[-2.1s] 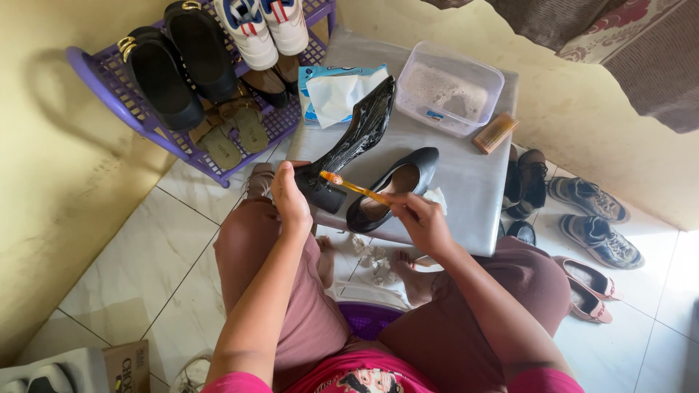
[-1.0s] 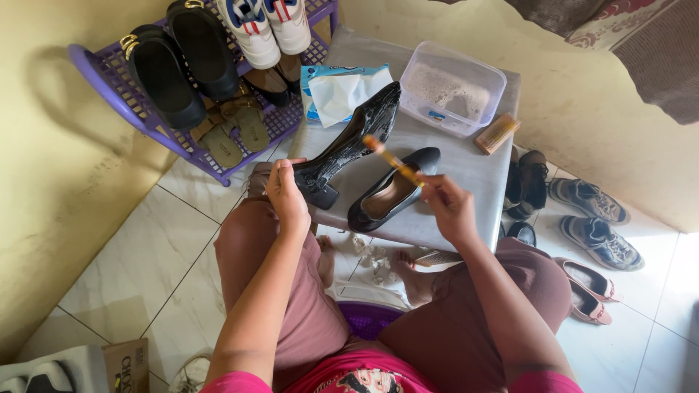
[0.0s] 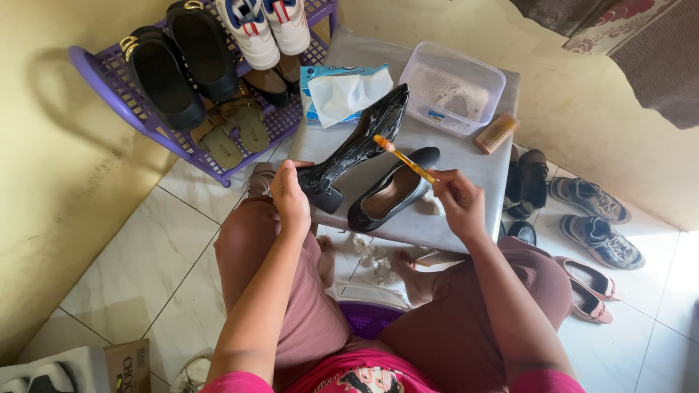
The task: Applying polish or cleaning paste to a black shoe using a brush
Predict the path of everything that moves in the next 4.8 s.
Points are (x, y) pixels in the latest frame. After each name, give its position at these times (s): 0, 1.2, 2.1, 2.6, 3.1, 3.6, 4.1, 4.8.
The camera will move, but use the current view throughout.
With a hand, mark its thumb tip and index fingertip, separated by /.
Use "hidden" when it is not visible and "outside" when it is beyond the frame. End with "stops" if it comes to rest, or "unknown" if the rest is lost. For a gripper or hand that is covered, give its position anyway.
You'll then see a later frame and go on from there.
orange toothbrush: (408, 162) (429, 150) (425, 148) (416, 153) stops
right hand: (439, 184)/(433, 175) (455, 178)/(448, 168) (451, 176)/(444, 161) (441, 182)/(436, 170) stops

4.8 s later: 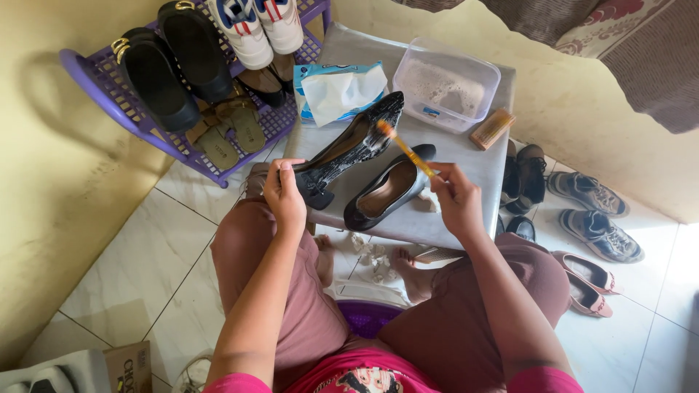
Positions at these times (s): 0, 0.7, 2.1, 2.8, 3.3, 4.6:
orange toothbrush: (410, 153) (408, 154) (407, 155) (404, 159) (407, 155) (385, 165)
right hand: (438, 180)/(431, 168) (437, 182)/(431, 169) (436, 183)/(428, 170) (432, 185)/(425, 174) (436, 183)/(428, 169) (414, 189)/(406, 179)

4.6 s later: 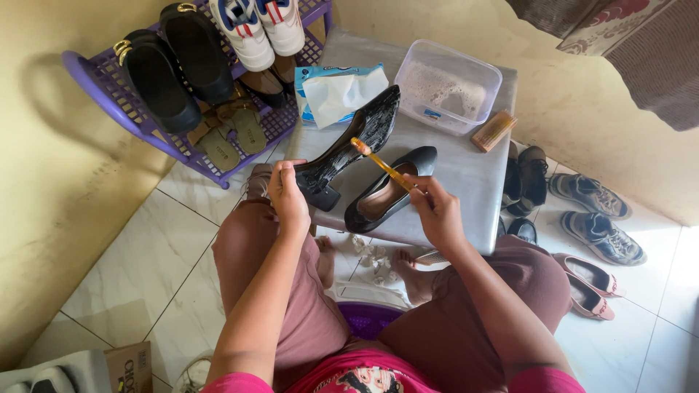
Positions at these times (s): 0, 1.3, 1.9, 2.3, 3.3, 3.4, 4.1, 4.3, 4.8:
orange toothbrush: (386, 167) (386, 167) (358, 189) (360, 187) (425, 149) (419, 153) (436, 143) (422, 148) (416, 155)
left hand: (286, 165)/(301, 164) (294, 168)/(307, 172) (292, 165)/(306, 172) (287, 167)/(302, 169) (286, 172)/(302, 174) (285, 172)/(301, 174) (293, 175)/(308, 175) (295, 178)/(310, 178) (302, 180)/(314, 180)
right hand: (415, 192)/(406, 182) (414, 192)/(405, 183) (393, 209)/(385, 203) (394, 206)/(389, 202) (450, 177)/(444, 166) (447, 180)/(442, 169) (455, 175)/(450, 160) (448, 178)/(442, 164) (443, 182)/(436, 170)

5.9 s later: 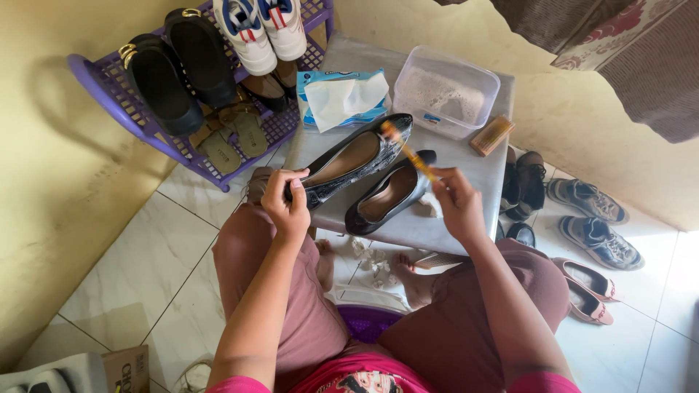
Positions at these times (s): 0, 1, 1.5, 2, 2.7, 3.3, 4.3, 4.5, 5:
orange toothbrush: (412, 155) (404, 161) (410, 157) (417, 155) (424, 152) (420, 155) (387, 180) (412, 159) (399, 165)
right hand: (438, 184)/(433, 172) (429, 190)/(424, 181) (440, 185)/(434, 173) (441, 185)/(436, 171) (448, 182)/(443, 171) (445, 182)/(439, 168) (414, 199)/(410, 190) (434, 185)/(430, 167) (423, 192)/(415, 177)

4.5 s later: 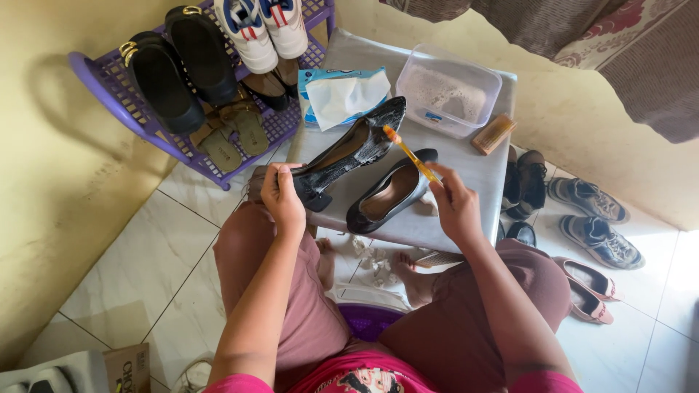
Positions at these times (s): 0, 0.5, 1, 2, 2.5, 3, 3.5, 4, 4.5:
orange toothbrush: (414, 158) (401, 165) (380, 179) (363, 189) (366, 185) (357, 192) (358, 196) (385, 173) (388, 168)
left hand: (281, 168)/(297, 173) (284, 168)/(299, 172) (288, 168)/(303, 172) (283, 168)/(299, 170) (287, 168)/(303, 170) (297, 166)/(311, 170) (283, 166)/(301, 171) stops
right hand: (436, 184)/(431, 166) (425, 191)/(417, 176) (402, 205)/(395, 192) (388, 208)/(385, 206) (391, 206)/(385, 197) (382, 214)/(375, 205) (388, 214)/(380, 211) (412, 197)/(408, 191) (410, 191)/(406, 184)

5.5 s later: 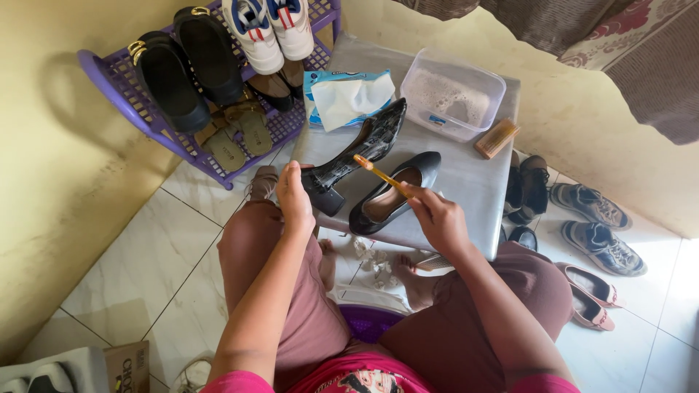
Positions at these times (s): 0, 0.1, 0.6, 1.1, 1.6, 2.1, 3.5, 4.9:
orange toothbrush: (388, 179) (401, 167) (405, 163) (388, 179) (387, 171) (384, 172) (393, 168) (395, 173)
left hand: (293, 164)/(303, 174) (292, 163)/(302, 175) (293, 166)/(304, 175) (296, 164)/(308, 174) (296, 166)/(304, 164) (311, 167)/(322, 172) (307, 168)/(319, 174) (304, 172)/(312, 184)
right hand: (411, 200)/(406, 190) (424, 192)/(419, 179) (429, 191)/(421, 175) (411, 201)/(405, 193) (415, 197)/(406, 188) (404, 197)/(398, 185) (417, 194)/(410, 181) (421, 197)/(413, 186)

